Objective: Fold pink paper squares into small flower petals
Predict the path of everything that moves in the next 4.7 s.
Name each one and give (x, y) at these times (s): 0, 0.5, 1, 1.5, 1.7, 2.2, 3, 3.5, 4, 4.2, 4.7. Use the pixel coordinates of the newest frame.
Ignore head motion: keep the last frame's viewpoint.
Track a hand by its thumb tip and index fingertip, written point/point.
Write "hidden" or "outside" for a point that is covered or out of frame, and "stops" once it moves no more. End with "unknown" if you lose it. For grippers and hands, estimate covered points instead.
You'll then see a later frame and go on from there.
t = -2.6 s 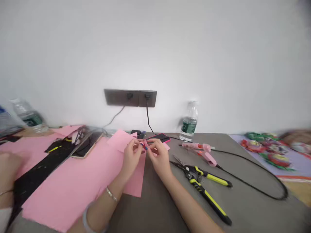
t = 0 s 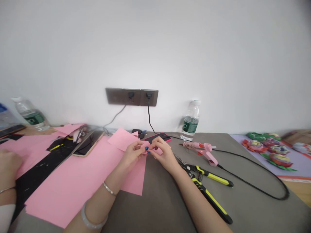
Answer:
small folded pink paper: (146, 146) (151, 147) (151, 147) (149, 147) (148, 146) (148, 146) (151, 145) (122, 129) (110, 129) (110, 129) (112, 129)
left hand: (149, 147)/(145, 146) (148, 149)/(149, 140) (146, 151)/(151, 142) (147, 152)/(149, 153) (147, 151)/(148, 151) (147, 145)/(147, 145) (150, 146)/(149, 145) (123, 132)/(121, 132) (111, 133)/(109, 133) stops
right hand: (149, 149)/(149, 151) (154, 144)/(153, 144) (153, 145)/(154, 148) (150, 147)/(151, 148) (148, 147)/(150, 148) (147, 148)/(151, 149) (150, 145)/(151, 148) (154, 141)/(152, 140) stops

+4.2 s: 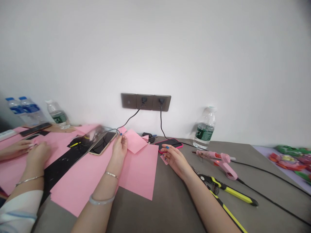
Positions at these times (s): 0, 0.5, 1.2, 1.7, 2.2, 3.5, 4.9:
small folded pink paper: (122, 131) (124, 131) (160, 149) stops
left hand: (122, 135)/(121, 134) (124, 135)/(122, 134) (160, 148)/(161, 148) (160, 150)/(161, 148) (160, 148)/(158, 150) stops
right hand: (166, 147)/(163, 146) (165, 147)/(163, 147) (162, 146)/(162, 150) (163, 147)/(162, 148) (163, 149)/(160, 147) (161, 150)/(162, 149) (159, 150)/(161, 152)

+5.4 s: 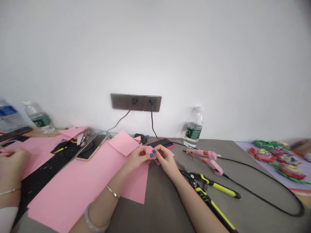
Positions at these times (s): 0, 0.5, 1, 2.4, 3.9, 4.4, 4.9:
small folded pink paper: (150, 151) (151, 152) (149, 148) (110, 135) (146, 147) stops
left hand: (155, 154)/(154, 151) (155, 156)/(150, 158) (150, 148)/(148, 150) (109, 133)/(106, 132) (147, 147)/(147, 145) (149, 148)/(147, 146) (150, 148)/(148, 149)
right hand: (153, 149)/(155, 154) (153, 150)/(157, 157) (154, 150)/(156, 157) (154, 149)/(153, 153) (152, 153)/(149, 150) (153, 152)/(150, 151) (151, 152)/(150, 153)

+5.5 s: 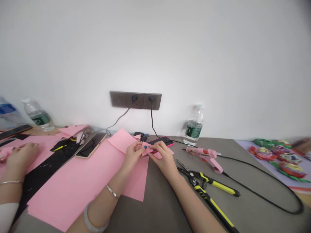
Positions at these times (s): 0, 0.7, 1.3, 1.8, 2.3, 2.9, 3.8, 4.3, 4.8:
small folded pink paper: (147, 149) (147, 150) (148, 150) (147, 149) (148, 149) (146, 152) (152, 145) (151, 144) (152, 147)
left hand: (147, 145)/(146, 146) (149, 148)/(148, 147) (152, 150)/(150, 148) (152, 148)/(145, 151) (151, 149)/(149, 146) (151, 150)/(149, 149) (150, 151)/(151, 147) (146, 146)/(146, 146) (147, 147)/(146, 147)
right hand: (149, 151)/(149, 149) (153, 151)/(151, 153) (154, 150)/(154, 153) (153, 148)/(154, 152) (152, 147)/(154, 153) (150, 151)/(151, 154) (157, 146)/(160, 151) (154, 147)/(157, 148) (152, 148)/(153, 150)

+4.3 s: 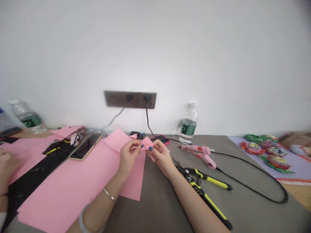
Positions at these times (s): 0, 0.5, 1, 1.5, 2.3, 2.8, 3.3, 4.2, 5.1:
small folded pink paper: (147, 144) (148, 147) (150, 147) (148, 148) stops
left hand: (142, 145)/(142, 146) (143, 146)/(142, 147) (148, 149)/(147, 146) (148, 149)/(147, 149) (146, 147)/(146, 146) (146, 150)/(145, 155) (146, 148)/(148, 145) stops
right hand: (149, 147)/(153, 147) (148, 147)/(149, 149) (149, 147)/(149, 150) (148, 147)/(150, 152) (147, 150)/(146, 152) (146, 152)/(147, 156) (148, 151)/(145, 154) (149, 147)/(151, 143) (148, 147)/(151, 150)

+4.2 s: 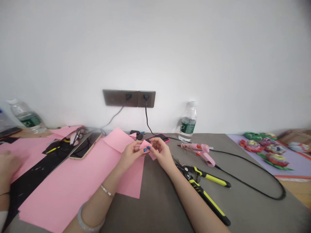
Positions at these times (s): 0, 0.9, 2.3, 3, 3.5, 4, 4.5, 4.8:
left hand: (147, 148)/(148, 143) (147, 146)/(148, 145) (147, 147)/(147, 146) (146, 145)/(145, 144) (146, 145)/(145, 144) (143, 144)/(140, 141) (143, 143)/(139, 139) (145, 145)/(144, 143)
right hand: (149, 146)/(150, 142) (148, 146)/(150, 148) (147, 147)/(148, 149) (154, 146)/(149, 148) (150, 145)/(147, 143) (148, 148)/(144, 144) (149, 148)/(144, 145) (150, 146)/(146, 143)

